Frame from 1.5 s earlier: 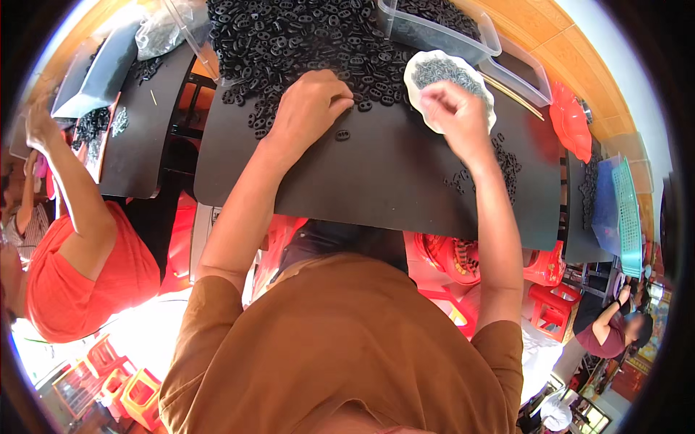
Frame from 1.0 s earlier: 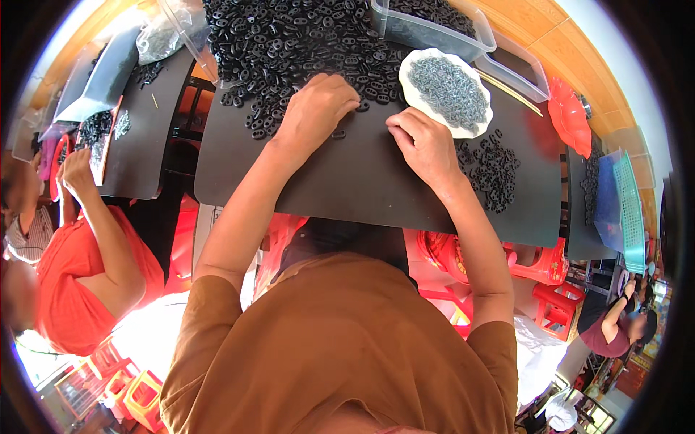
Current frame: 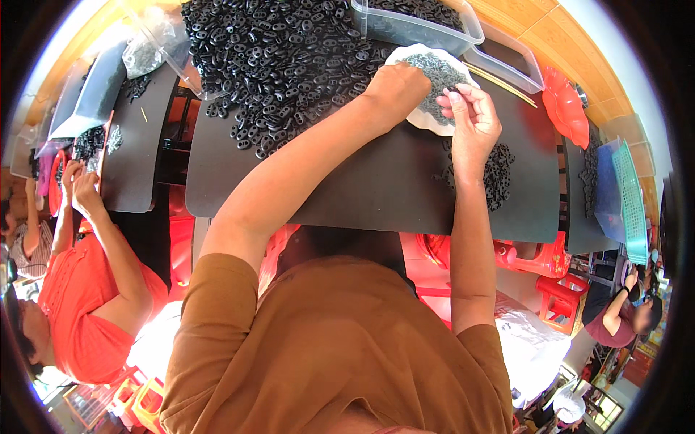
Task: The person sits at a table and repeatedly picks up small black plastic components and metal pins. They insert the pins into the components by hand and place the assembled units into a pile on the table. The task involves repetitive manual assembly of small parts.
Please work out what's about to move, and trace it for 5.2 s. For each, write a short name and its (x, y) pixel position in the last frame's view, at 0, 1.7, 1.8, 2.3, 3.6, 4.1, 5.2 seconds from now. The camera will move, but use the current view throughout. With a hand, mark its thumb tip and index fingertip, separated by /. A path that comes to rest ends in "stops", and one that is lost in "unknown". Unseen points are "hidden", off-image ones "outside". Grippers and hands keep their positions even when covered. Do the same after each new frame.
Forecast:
left hand: (409, 93)/(411, 91) (393, 110)/(393, 110) (395, 109)/(395, 109) (386, 108)/(387, 108) (381, 113)/(383, 114) (385, 115)/(387, 115) (394, 107)/(396, 104)
right hand: (454, 92)/(456, 90) (401, 112)/(401, 108) (401, 112)/(402, 109) (401, 114)/(402, 110) (395, 122)/(402, 115) (395, 121)/(401, 114) (399, 114)/(408, 113)

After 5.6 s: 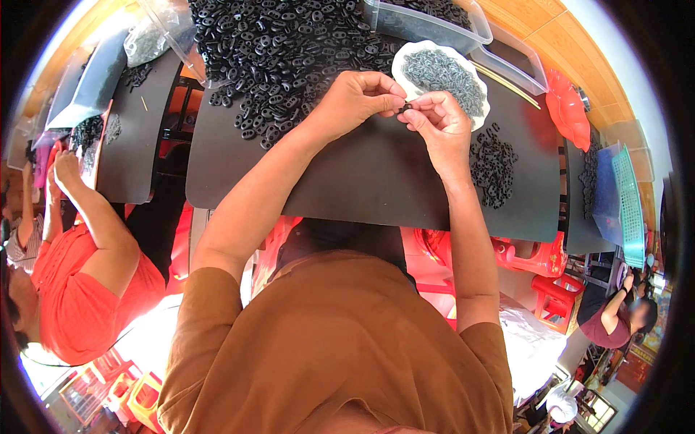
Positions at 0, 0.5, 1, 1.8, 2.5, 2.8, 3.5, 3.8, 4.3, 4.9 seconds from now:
left hand: (401, 101)/(403, 99) (402, 106)/(404, 104) (404, 104)/(406, 97) (402, 116)/(401, 99) (407, 112)/(405, 100) (405, 106)/(403, 96) (402, 113)/(401, 103) stops
right hand: (408, 110)/(416, 106) (408, 113)/(413, 108) (413, 108)/(416, 104) (408, 114)/(405, 98) (416, 107)/(416, 104) (424, 104)/(424, 99) (416, 110)/(418, 109) (414, 111)/(413, 110) (409, 116)/(414, 107) (414, 111)/(416, 111)

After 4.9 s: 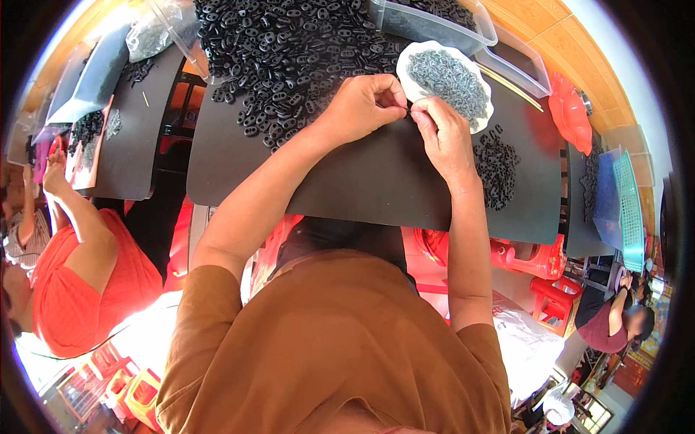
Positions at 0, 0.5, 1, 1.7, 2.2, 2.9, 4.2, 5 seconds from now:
small black plastic insert: (409, 105) (411, 106) (409, 103) (382, 119) (375, 125) (371, 126) (374, 126) (375, 134)
black oval two-hole plastic shell: hidden hidden hidden (333, 130) (360, 107) (367, 117) (371, 125) (374, 133)
left hand: (401, 112)/(400, 107) (400, 113)/(401, 110) (401, 104)/(399, 99) (333, 135)/(337, 117) (358, 114)/(363, 101) (361, 118)/(365, 109) (362, 127)/(366, 119) (365, 134)/(369, 128)
right hand: (417, 111)/(419, 111) (415, 112)/(422, 117) (415, 108)/(422, 105) (387, 122)/(392, 123) (380, 127)/(384, 127) (376, 132)/(377, 128) (375, 133)/(381, 122) (377, 140)/(383, 129)

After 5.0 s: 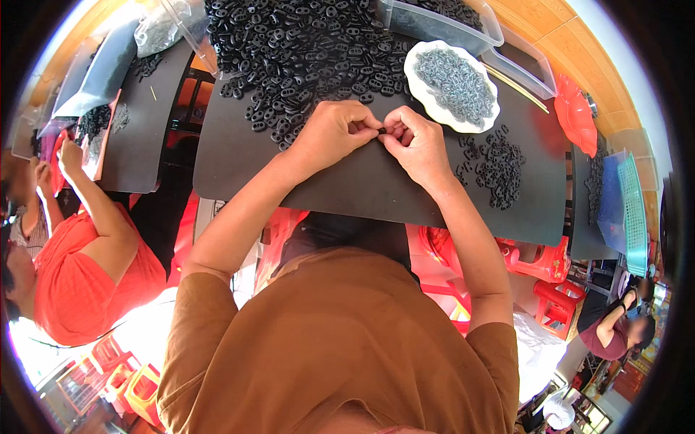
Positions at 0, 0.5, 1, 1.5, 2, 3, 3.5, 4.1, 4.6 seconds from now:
black oval two-hole plastic shell: (381, 130) (379, 134) (397, 121) (415, 109) hidden hidden hidden hidden hidden
left hand: (373, 131)/(376, 125) (373, 134)/(375, 130) (374, 136)/(376, 132) (370, 121)/(379, 111) (360, 109)/(370, 96) (369, 117)/(370, 111) (368, 114)/(372, 105) (437, 174)/(444, 163) (438, 171)/(442, 167)
right hand: (385, 138)/(391, 127) (386, 137)/(388, 132) (387, 137)/(391, 137) (420, 112)/(425, 110) (484, 23)/(488, 14) (451, 88)/(452, 88) (454, 91)/(453, 89) (452, 81)/(454, 77) (450, 85)/(450, 81)

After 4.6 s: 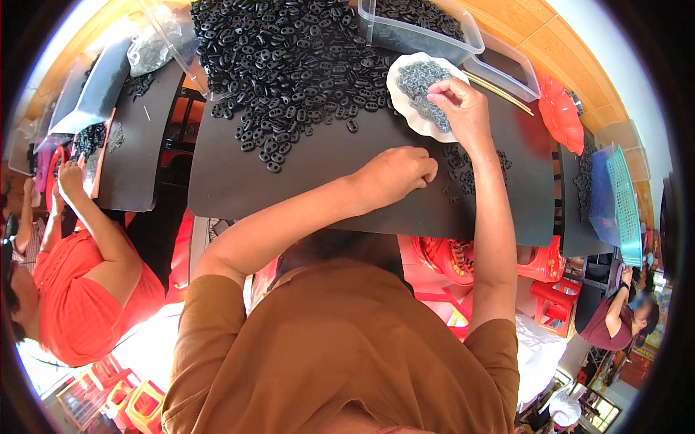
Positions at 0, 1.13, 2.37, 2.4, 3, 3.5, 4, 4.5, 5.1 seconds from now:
left hand: (423, 181)/(427, 177) (379, 123)/(380, 113) (378, 120)/(378, 112) (378, 119)/(378, 112) (379, 122)/(378, 114) (378, 126)/(379, 122) (378, 119)/(378, 112) (377, 122)/(379, 118) (374, 117)/(373, 111)
right hand: (432, 96)/(432, 92) (390, 120)/(391, 115) (392, 119)/(394, 116) (392, 119)/(394, 116) (390, 122)/(393, 118) (388, 122)/(391, 119) (387, 119)/(391, 115) (387, 115)/(393, 123) (390, 114)/(391, 106)

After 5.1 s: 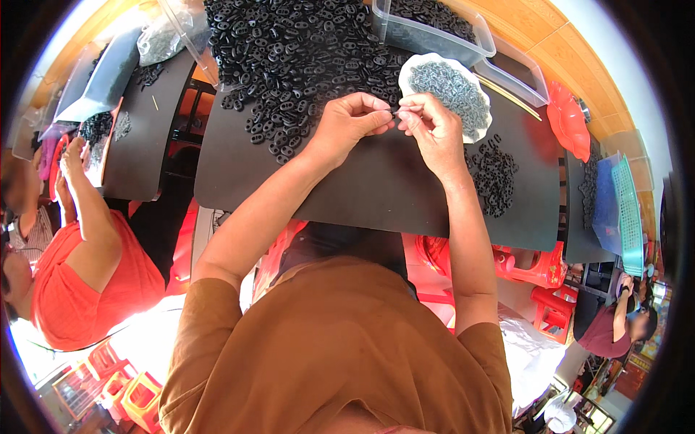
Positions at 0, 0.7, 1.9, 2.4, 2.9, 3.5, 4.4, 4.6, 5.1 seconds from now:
small black plastic insert: (394, 111) (395, 113) (370, 129) (372, 125) (380, 119) (378, 120) (375, 126) stops
black oval two-hole plastic shell: hidden hidden (313, 111) (341, 102) (376, 114) (374, 110) (378, 117) (377, 120) (373, 128)
left hand: (386, 114)/(385, 109) (389, 115)/(388, 111) (310, 118)/(313, 100) (337, 110)/(341, 97) (373, 116)/(380, 110) (366, 113)/(369, 104) (369, 121)/(375, 113) (369, 124)/(376, 117) (368, 129)/(374, 124)
right hand: (402, 113)/(404, 105) (402, 112)/(406, 115) (374, 134)/(377, 130) (377, 128)/(377, 123) (384, 121)/(385, 117) (381, 125)/(384, 119) (378, 129)/(385, 127) (376, 130)/(386, 128) (378, 138)/(383, 132)

